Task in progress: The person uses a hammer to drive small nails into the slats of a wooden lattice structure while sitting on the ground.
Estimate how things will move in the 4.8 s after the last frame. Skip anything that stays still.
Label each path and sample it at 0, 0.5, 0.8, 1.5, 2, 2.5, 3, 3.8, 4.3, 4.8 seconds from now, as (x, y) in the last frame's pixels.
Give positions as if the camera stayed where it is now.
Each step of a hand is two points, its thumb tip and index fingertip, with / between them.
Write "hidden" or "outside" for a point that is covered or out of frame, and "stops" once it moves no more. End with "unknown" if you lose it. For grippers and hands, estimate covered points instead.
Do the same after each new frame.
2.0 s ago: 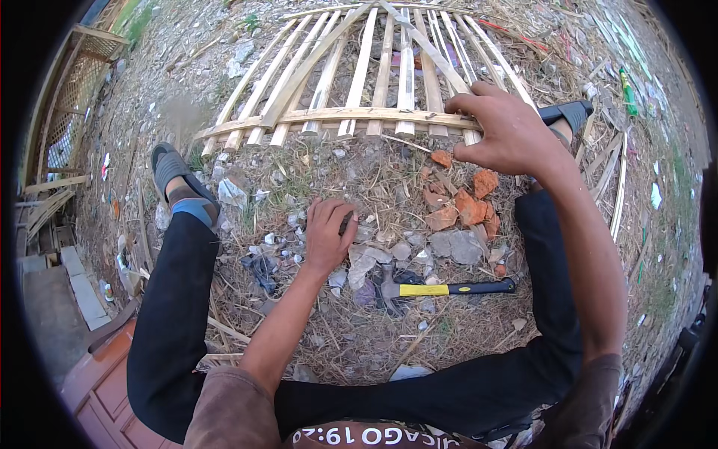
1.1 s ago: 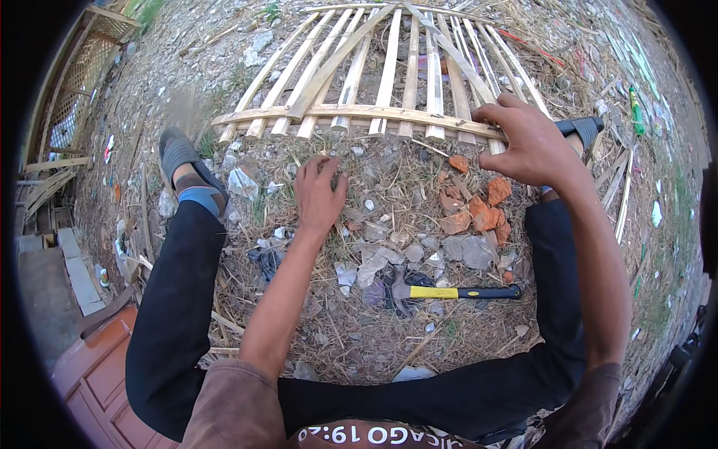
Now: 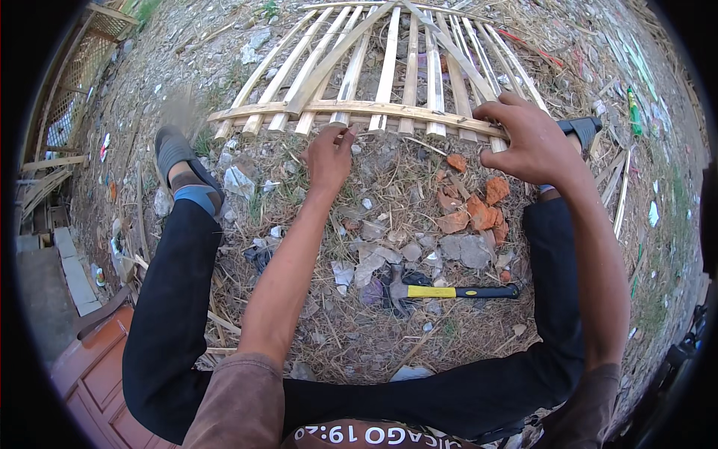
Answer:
wooden slat lattice: (387, 64) (385, 69) (384, 65) (372, 68) (375, 110) (384, 136) (383, 147) (381, 159) (380, 151) (385, 124)
left hand: (354, 132)/(349, 134) (295, 203)/(283, 185) (300, 209)/(292, 203) (273, 195)/(270, 196) (330, 235)/(332, 226) (341, 186)/(331, 139) (334, 193)/(340, 157) (335, 212)/(337, 177) (327, 201)/(332, 176) (327, 202)/(330, 176)
right hand: (486, 153)/(483, 116) (475, 163)/(483, 124) (482, 161)/(483, 122) (486, 161)/(480, 124) (466, 177)/(462, 142) (451, 189)/(449, 158) (458, 201)/(451, 169) (450, 221)/(449, 188) (450, 218)/(453, 187) (447, 226)/(444, 187)

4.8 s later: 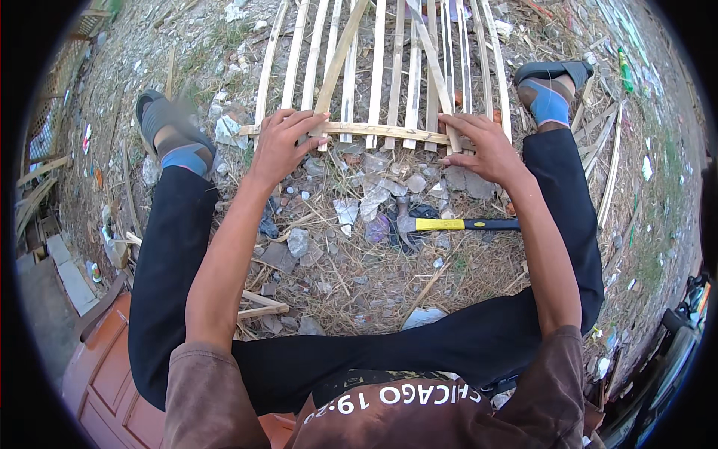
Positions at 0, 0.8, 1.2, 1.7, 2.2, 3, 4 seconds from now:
wooden slat lattice: (379, 58) (383, 54) (379, 53) (405, 43) (385, 42) (394, 37) (402, 51)
left hand: (322, 141)/(324, 114) (323, 140)/(321, 114) (315, 159)/(314, 112) (321, 136)/(326, 97) (279, 120)/(283, 96) (318, 113)/(332, 99) (463, 208)/(460, 209)
right hand: (448, 158)/(443, 118) (444, 155)/(443, 118) (435, 169)/(432, 111) (454, 147)/(463, 102) (602, 304)/(606, 298) (565, 285)/(567, 284) (457, 221)/(455, 215)

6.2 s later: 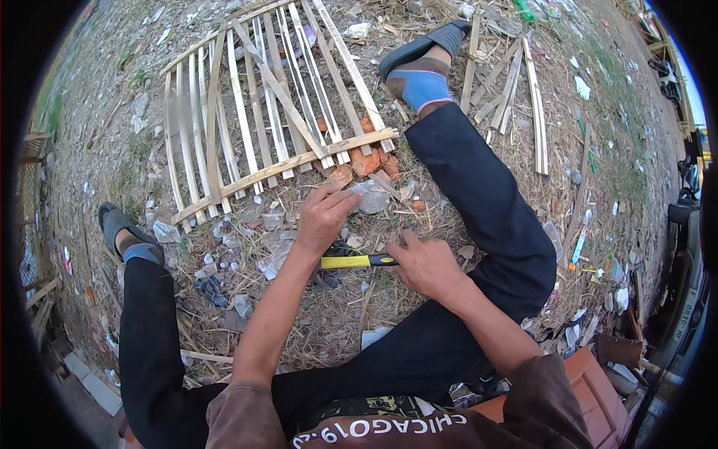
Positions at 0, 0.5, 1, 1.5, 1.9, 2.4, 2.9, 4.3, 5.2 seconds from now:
yellow and black claw hammer: (357, 262) (420, 261) (426, 212) (410, 219) (400, 236) (401, 246) (392, 249) (381, 161) (373, 150)
left hand: (349, 204)/(356, 198) (353, 201)/(356, 193) (354, 204)/(351, 192) (356, 196)/(351, 192) stops
right hand: (396, 265)/(396, 248) (450, 289)/(463, 279) (418, 247)/(422, 257) (403, 252)/(409, 264) (400, 266)/(409, 279) (396, 278)/(403, 289) (385, 279)/(393, 285) (371, 200)/(378, 190) (368, 189)/(380, 191)

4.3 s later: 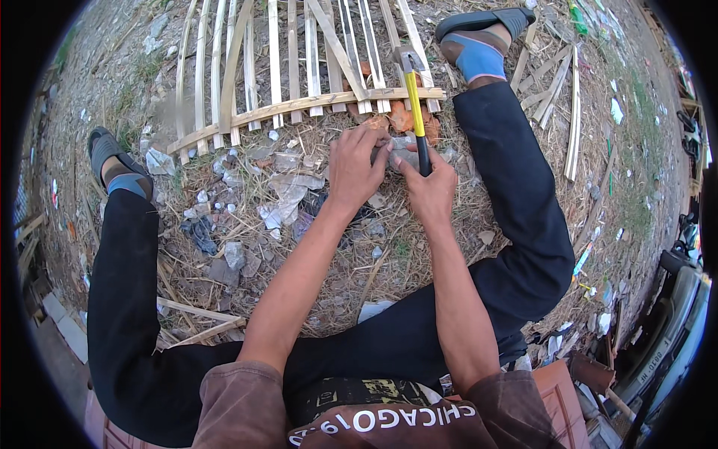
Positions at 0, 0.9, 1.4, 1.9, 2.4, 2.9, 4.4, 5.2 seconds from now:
yellow and black claw hammer: (417, 121) (411, 109) (409, 109) (430, 141) (422, 213) (410, 212) (433, 211) (418, 214)
left hand: (389, 147)/(384, 140) (387, 148)/(384, 140) (386, 183)/(389, 151) (388, 182)/(387, 151) (390, 180)/(390, 150) stops
right hand: (399, 160)/(409, 151) (398, 148)/(409, 153) (399, 148)/(410, 152) (415, 179)/(419, 185) (406, 248)/(413, 251) (400, 246)/(408, 247) (412, 240)/(415, 250) (406, 247)/(412, 254)

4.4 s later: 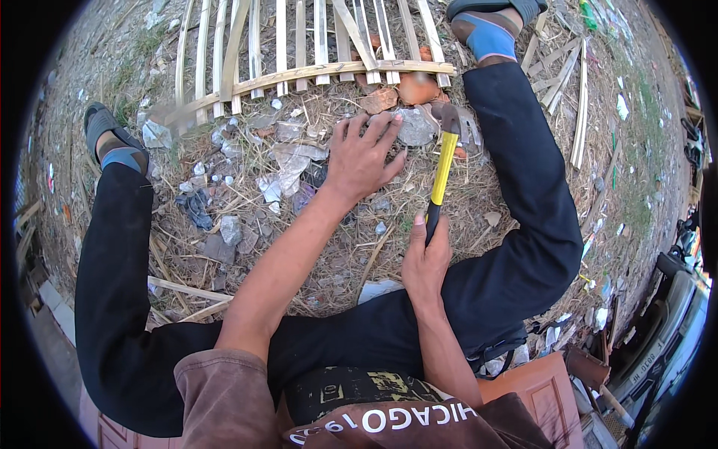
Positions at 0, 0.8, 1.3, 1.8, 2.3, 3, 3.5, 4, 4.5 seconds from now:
yellow and black claw hammer: (440, 186) (424, 189) (423, 178) (431, 178) (431, 184) (420, 179) (429, 178) stops

